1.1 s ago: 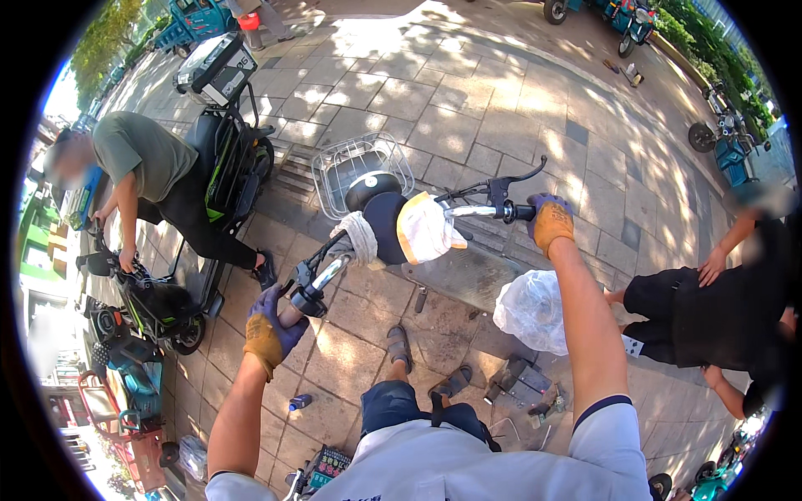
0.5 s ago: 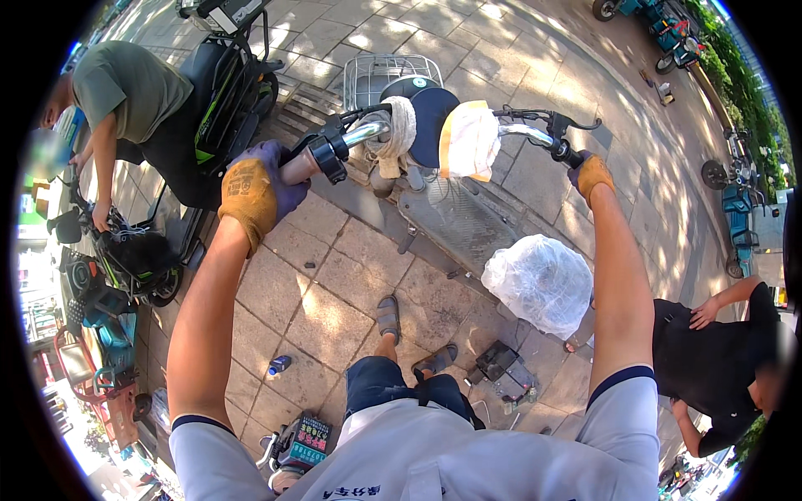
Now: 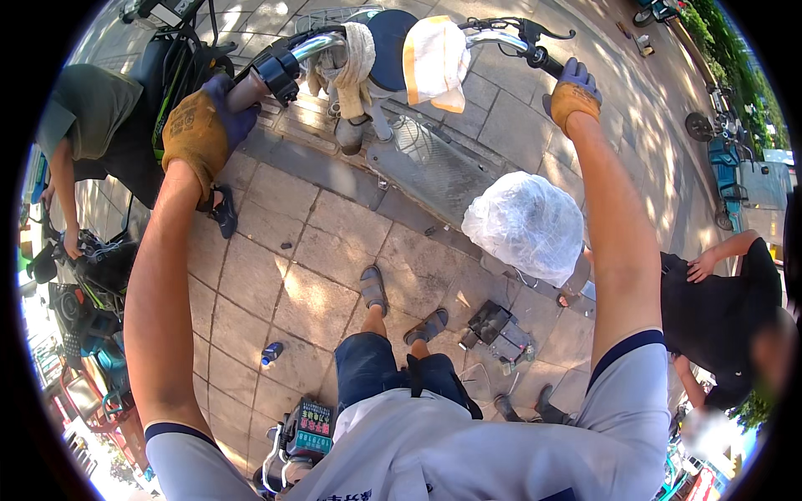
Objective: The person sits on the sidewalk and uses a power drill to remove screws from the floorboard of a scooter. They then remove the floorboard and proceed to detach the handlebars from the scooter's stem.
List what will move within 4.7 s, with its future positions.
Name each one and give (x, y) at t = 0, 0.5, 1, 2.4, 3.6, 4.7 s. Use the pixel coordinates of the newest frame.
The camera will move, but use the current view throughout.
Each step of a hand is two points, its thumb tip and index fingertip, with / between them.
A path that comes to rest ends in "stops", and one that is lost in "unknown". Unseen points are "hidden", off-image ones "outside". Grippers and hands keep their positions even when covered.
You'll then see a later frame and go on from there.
gray electric scooter with plastic-covered seat: (432, 169) (454, 178) (447, 188) (498, 174) (506, 105) (457, 147)
left hand: (249, 108)/(233, 93) (263, 71)/(263, 41) (287, 68)/(301, 40) (337, 161)/(313, 115) (312, 199)/(301, 141) (312, 170)/(294, 165)
right hand: (551, 91)/(569, 68) (477, 378)/(493, 370) (466, 401)/(474, 396) (538, 315)/(554, 307) (534, 19)/outside (539, 23)/(540, 14)

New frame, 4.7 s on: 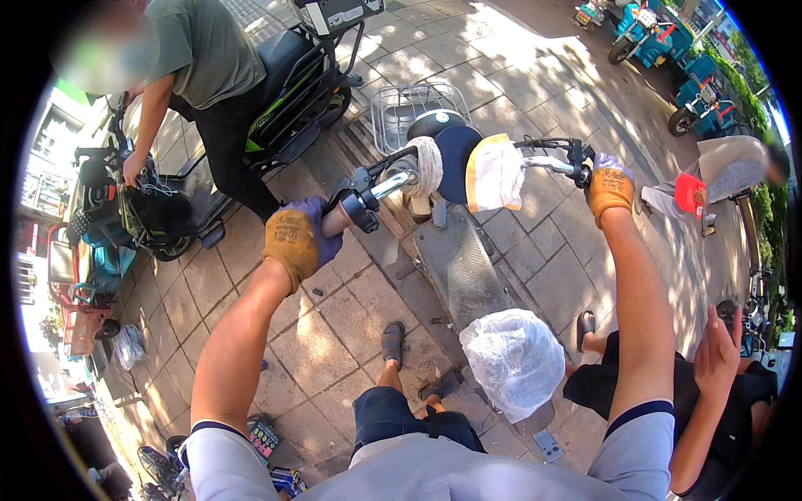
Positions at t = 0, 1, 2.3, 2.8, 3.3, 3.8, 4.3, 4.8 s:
gray electric scooter with plastic-covered seat: (459, 269) (454, 269) (472, 291) (444, 289) (439, 290) (443, 281) (458, 256) (446, 286)
left hand: (334, 230)/(325, 218) (342, 229)/(332, 204) (345, 212)/(333, 201) (400, 225)/(390, 203) (424, 172)/(414, 162) (482, 134)/(471, 128) (524, 86)/(532, 79) (507, 181)/(520, 165)
right hand: (597, 176)/(602, 167) (578, 197)/(567, 187) (527, 400)/(538, 405) (482, 437)/(494, 447) (412, 455)/(410, 463) (384, 446)/(387, 451) (327, 400)/(328, 407) (320, 403)/(322, 412)

